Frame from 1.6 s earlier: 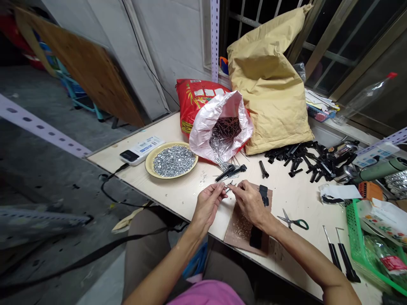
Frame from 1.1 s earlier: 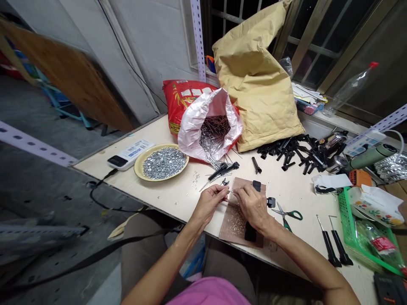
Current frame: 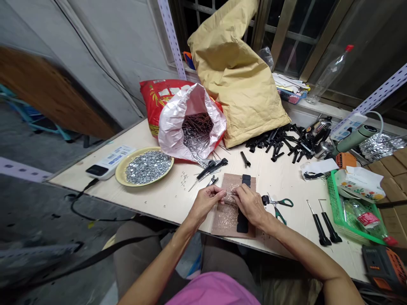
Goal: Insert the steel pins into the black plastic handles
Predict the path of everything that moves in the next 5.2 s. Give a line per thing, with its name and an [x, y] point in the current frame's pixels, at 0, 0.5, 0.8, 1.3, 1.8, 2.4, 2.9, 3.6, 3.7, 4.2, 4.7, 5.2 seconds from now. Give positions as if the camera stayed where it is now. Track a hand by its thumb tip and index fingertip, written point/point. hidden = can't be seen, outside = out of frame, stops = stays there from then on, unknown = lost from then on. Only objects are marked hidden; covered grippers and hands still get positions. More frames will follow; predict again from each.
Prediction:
black plastic handle with steel pin: [249, 198] [247, 200] [249, 200] [265, 182] [266, 182] [264, 202] hidden hidden hidden hidden hidden hidden
black plastic handle with steel pin: [212, 181] [212, 181] [212, 181] [212, 181] [212, 181] [212, 181] [212, 181] [204, 191] [201, 189] [210, 183] [216, 187] [227, 190]
left hand: [229, 192]/[224, 194] [230, 195]/[225, 196] [230, 195]/[225, 196] [233, 202]/[238, 195] [223, 204]/[234, 190] [222, 205]/[234, 191] [225, 203]/[237, 192] [182, 186]/[187, 187] [182, 187]/[187, 188] [181, 186]/[184, 189] [192, 185]/[193, 185] [204, 186]/[203, 186]
right hand: [232, 195]/[232, 196] [233, 195]/[231, 198] [234, 196]/[231, 199] [252, 177]/[251, 180] [250, 190]/[249, 194] [248, 203]/[246, 207] [317, 271]/[319, 279] [200, 194]/[202, 197] [197, 192]/[196, 195] [207, 182]/[197, 180] [203, 188]/[198, 187] [212, 189]/[211, 190]

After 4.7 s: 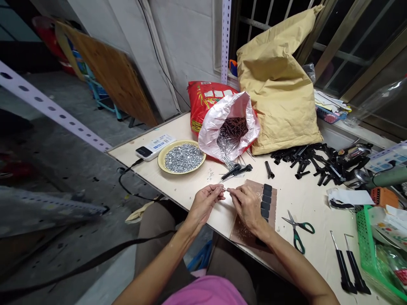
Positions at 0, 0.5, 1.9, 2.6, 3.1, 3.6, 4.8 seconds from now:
black plastic handle with steel pin: [243, 195] [252, 200] [265, 216] [277, 213] [285, 205] hidden hidden
left hand: [223, 188]/[221, 187] [234, 192]/[230, 191] [245, 204]/[245, 204] [249, 206]/[248, 198] [246, 212]/[254, 199] [239, 213]/[254, 199] [242, 210]/[253, 200]
right hand: [231, 194]/[225, 191] [238, 196]/[236, 197] [248, 206]/[248, 209] [263, 204]/[259, 204] [271, 207]/[266, 209] unknown

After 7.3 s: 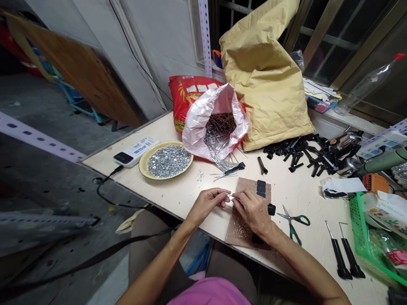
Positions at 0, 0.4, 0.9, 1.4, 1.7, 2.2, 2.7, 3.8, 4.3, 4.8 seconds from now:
black plastic handle with steel pin: [254, 203] [259, 204] [264, 206] [266, 207] [265, 211] [260, 211] [265, 210] [275, 210] [284, 193] [279, 214]
left hand: [228, 193]/[230, 194] [233, 196]/[235, 199] [236, 200]/[232, 209] [240, 201]/[234, 210] [241, 203]/[236, 211] [241, 203]/[236, 210] [244, 202]/[234, 212] [248, 204]/[247, 212] [247, 208]/[250, 193] [244, 208]/[250, 194]
right hand: [235, 197]/[233, 197] [240, 198]/[239, 200] [244, 200]/[243, 204] [246, 204]/[245, 207] [245, 206]/[245, 208] [245, 206]/[242, 208] [248, 208]/[242, 208] [261, 206]/[258, 207] [269, 195]/[268, 197] [265, 209]/[262, 213]

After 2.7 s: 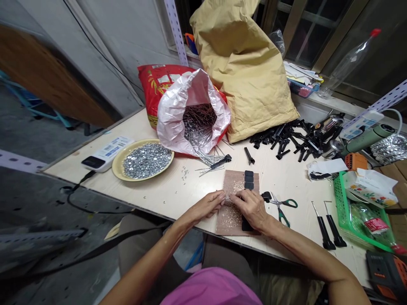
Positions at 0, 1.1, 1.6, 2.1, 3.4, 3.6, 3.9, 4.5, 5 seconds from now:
black plastic handle with steel pin: [252, 197] [262, 196] [272, 180] [267, 200] hidden hidden hidden hidden hidden
black plastic handle with steel pin: [220, 162] [220, 162] [220, 162] [220, 162] [220, 162] [220, 162] [220, 162] [228, 158] [233, 176]
left hand: [230, 192]/[222, 203] [235, 193]/[235, 202] [237, 197]/[238, 183] [234, 198]/[239, 184] [233, 195]/[238, 182] [234, 194]/[239, 182] [217, 190]/[223, 183] [182, 174]/[187, 172] [184, 171]/[192, 173]
right hand: [235, 197]/[230, 198] [249, 194]/[246, 196] [258, 183]/[257, 185] [254, 197]/[251, 201] [305, 260]/[309, 270] [321, 275]/[331, 292] [229, 182]/[226, 184] [221, 160]/[213, 158] [222, 174]/[215, 173]

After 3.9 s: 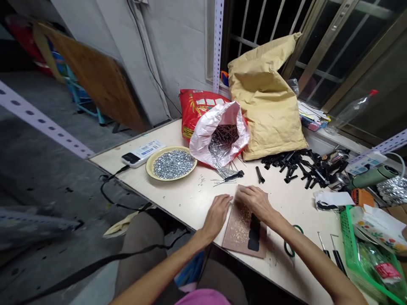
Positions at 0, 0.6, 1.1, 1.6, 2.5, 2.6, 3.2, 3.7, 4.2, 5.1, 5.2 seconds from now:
black plastic handle with steel pin: [233, 176] [242, 175] [246, 192] [242, 196] [250, 205] [251, 205] [253, 208] [248, 203] [245, 205] [277, 200] [275, 205]
left hand: [228, 203]/[234, 197] [199, 183]/[202, 181] [200, 181]/[206, 184] [222, 184]/[218, 187] [231, 193]/[229, 193] [231, 193]/[229, 193] [235, 196]/[234, 196] [237, 196]/[235, 197] [237, 195]/[234, 196] [242, 215]/[248, 202] [241, 215]/[248, 202]
right hand: [241, 197]/[237, 198] [237, 176]/[230, 173] [237, 188]/[231, 186] [230, 192]/[222, 188] [234, 197]/[232, 198] [234, 197]/[233, 199] [239, 199]/[236, 203] [239, 199]/[237, 203] [238, 202]/[238, 203] [265, 197]/[262, 199] [264, 209]/[259, 211]

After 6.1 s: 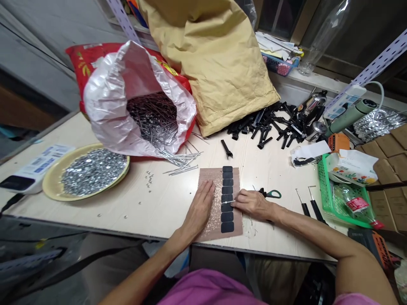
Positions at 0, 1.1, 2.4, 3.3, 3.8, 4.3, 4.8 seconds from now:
black plastic handle: [226, 149] [226, 149] [227, 165] hidden hidden hidden hidden
bunch of black plastic handles: hidden hidden hidden [216, 159] [212, 158] [202, 160] [154, 183]
left hand: [205, 199]/[216, 184] [207, 198]/[219, 182] [234, 163]/[236, 160] [227, 159]/[228, 155] [225, 159]/[228, 155] [212, 160]/[215, 158] [172, 185]/[177, 186]
right hand: [235, 205]/[230, 207] [295, 261]/[302, 273] [248, 156]/[247, 157] [223, 168]/[221, 163] [256, 133]/[255, 135] [218, 159]/[214, 153] [207, 146]/[204, 146]

